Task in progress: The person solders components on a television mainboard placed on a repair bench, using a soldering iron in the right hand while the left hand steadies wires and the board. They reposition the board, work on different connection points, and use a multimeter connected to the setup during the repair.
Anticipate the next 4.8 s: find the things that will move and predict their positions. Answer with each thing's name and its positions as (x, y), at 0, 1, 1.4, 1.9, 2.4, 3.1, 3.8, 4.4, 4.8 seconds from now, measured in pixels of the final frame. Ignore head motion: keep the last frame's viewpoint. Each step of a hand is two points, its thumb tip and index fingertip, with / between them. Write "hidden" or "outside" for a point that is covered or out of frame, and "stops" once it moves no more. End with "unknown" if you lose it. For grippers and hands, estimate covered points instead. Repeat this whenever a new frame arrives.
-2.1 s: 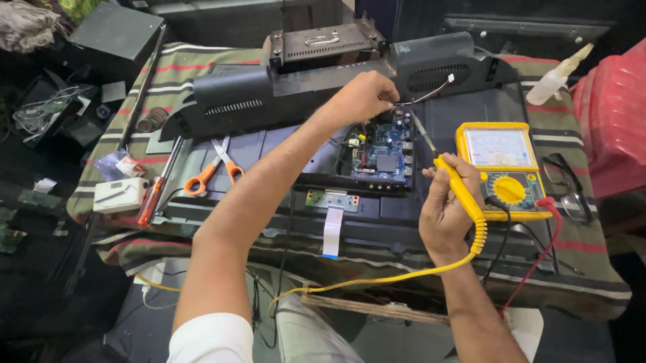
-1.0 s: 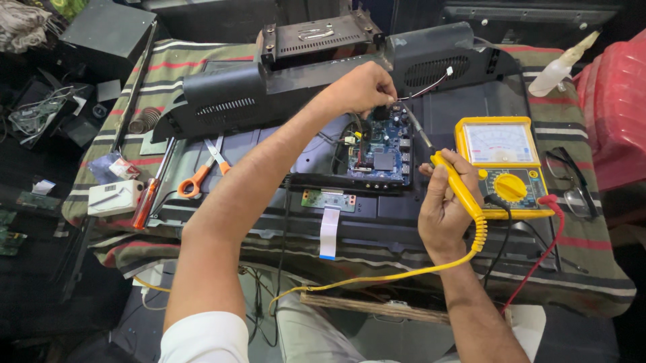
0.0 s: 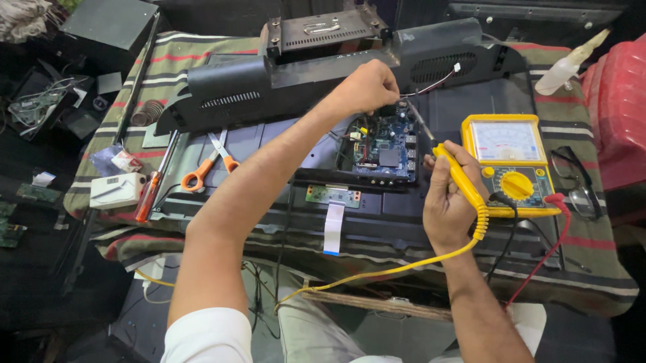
yellow soldering iron: (451, 167) (442, 156) (442, 153) hidden hidden (430, 153) (425, 152) stops
thin wire with white connector: (433, 86) (433, 79) (428, 73) hidden hidden (420, 75) stops
left hand: (394, 98)/(394, 97) (391, 86)/(390, 86) (398, 77)/(398, 73) (335, 238)/(339, 223) (319, 259)/(323, 252) (383, 84)/(382, 79) stops
right hand: (441, 160)/(446, 145) (429, 147)/(435, 134) (432, 150)/(437, 139) unknown

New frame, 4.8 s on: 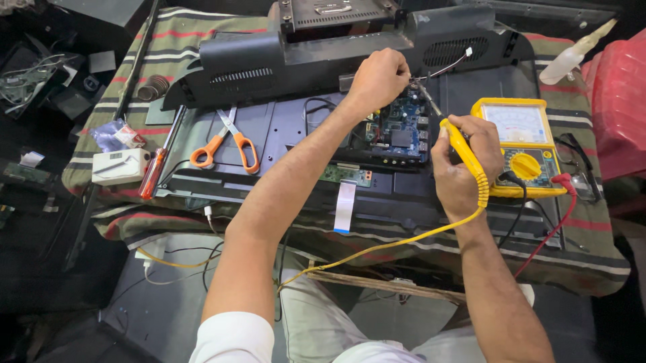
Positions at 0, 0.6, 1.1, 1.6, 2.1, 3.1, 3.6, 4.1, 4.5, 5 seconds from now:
left hand: (407, 73)/(406, 72) (406, 72)/(405, 72) (404, 67)/(403, 67) (402, 64)/(413, 49) (403, 71)/(416, 63) (413, 77)/(414, 74) (409, 72)/(409, 69) (412, 69)/(410, 68) stops
right hand: (444, 132)/(454, 121) (443, 133)/(453, 120) (448, 132)/(457, 120) (456, 133)/(466, 124) (457, 132)/(467, 124) (455, 132)/(464, 122) (448, 132)/(458, 121) (443, 130)/(453, 118) stops

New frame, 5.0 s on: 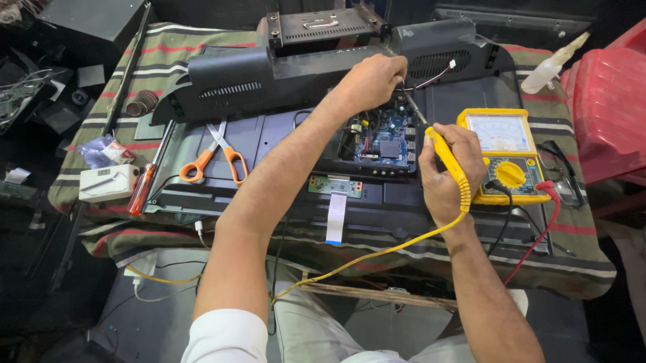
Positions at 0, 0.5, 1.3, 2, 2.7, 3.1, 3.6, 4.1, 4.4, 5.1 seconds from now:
yellow soldering iron: (441, 147) (456, 147) (447, 104) (412, 73) (417, 79) (411, 76) (417, 81) (412, 80) (411, 81) (450, 104)
thin wire with white connector: (430, 81) (429, 79) (427, 81) (395, 78) (395, 85) (391, 85) (393, 88) (392, 88) (390, 87) (413, 80)
left hand: (398, 76)/(398, 77) (395, 78)/(393, 75) (393, 82)/(391, 77) (389, 81)/(389, 75) (389, 77)/(388, 78) (390, 77)/(391, 75) (384, 79)/(384, 82) (385, 84)/(385, 80) (385, 86)/(383, 80) (384, 91)/(384, 90)
right hand: (428, 141)/(438, 128) (442, 137)/(451, 128) (435, 97)/(434, 84) (393, 81)/(401, 58) (402, 81)/(409, 57) (394, 82)/(401, 59) (403, 83)/(409, 63) (400, 90)/(402, 63) (399, 91)/(400, 63) (435, 96)/(442, 83)

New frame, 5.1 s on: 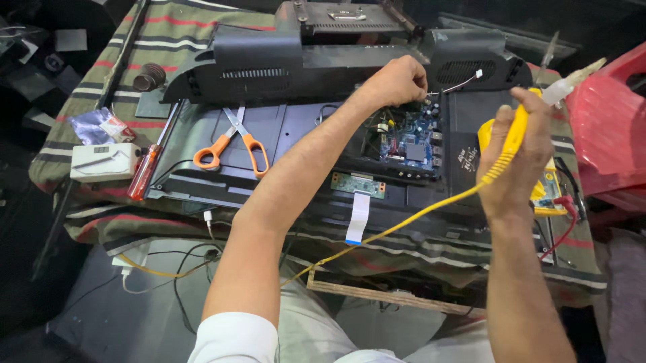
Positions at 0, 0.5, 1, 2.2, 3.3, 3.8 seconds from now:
yellow soldering iron: (521, 118) (529, 122) (535, 125) (132, 130) (150, 116) (148, 115)
thin wire with white connector: (455, 87) (457, 88) (460, 92) (475, 104) (475, 104) (466, 103)
left hand: (424, 95)/(423, 93) (424, 96)/(423, 94) (421, 91)/(422, 84) (116, 166)/(105, 138) (160, 136)/(142, 116) (433, 90)/(441, 76)
right hand: (504, 108)/(512, 96) (518, 116)/(530, 101) (528, 126)/(542, 108) (355, 155)/(350, 133) (488, 110)/(489, 104) (453, 106)/(455, 94)

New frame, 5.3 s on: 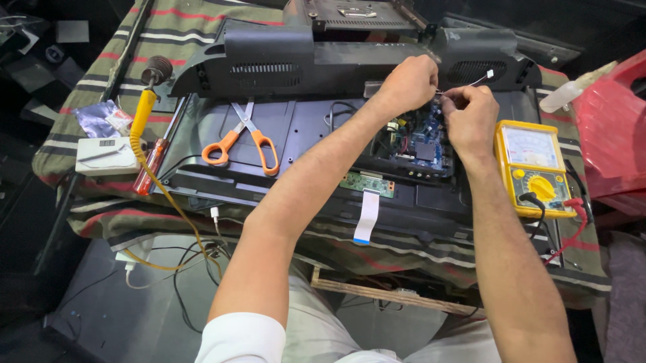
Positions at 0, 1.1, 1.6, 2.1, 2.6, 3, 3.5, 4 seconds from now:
left hand: (432, 82)/(435, 84) (433, 85)/(435, 83) (436, 96)/(438, 88) (437, 96)/(436, 91) (434, 96)/(436, 92) (433, 94)/(437, 90) stops

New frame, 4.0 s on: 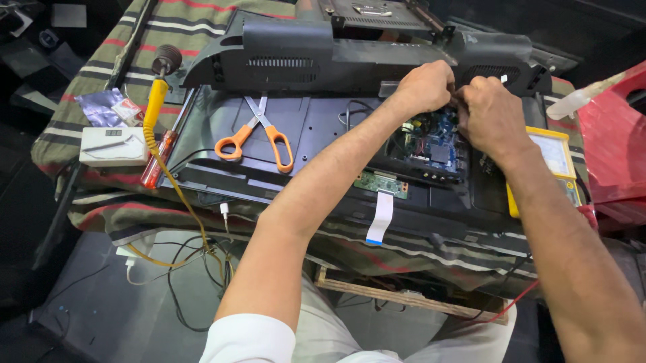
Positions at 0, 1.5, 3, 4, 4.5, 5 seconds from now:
thin wire with white connector: (502, 81) (503, 79) (463, 95) stops

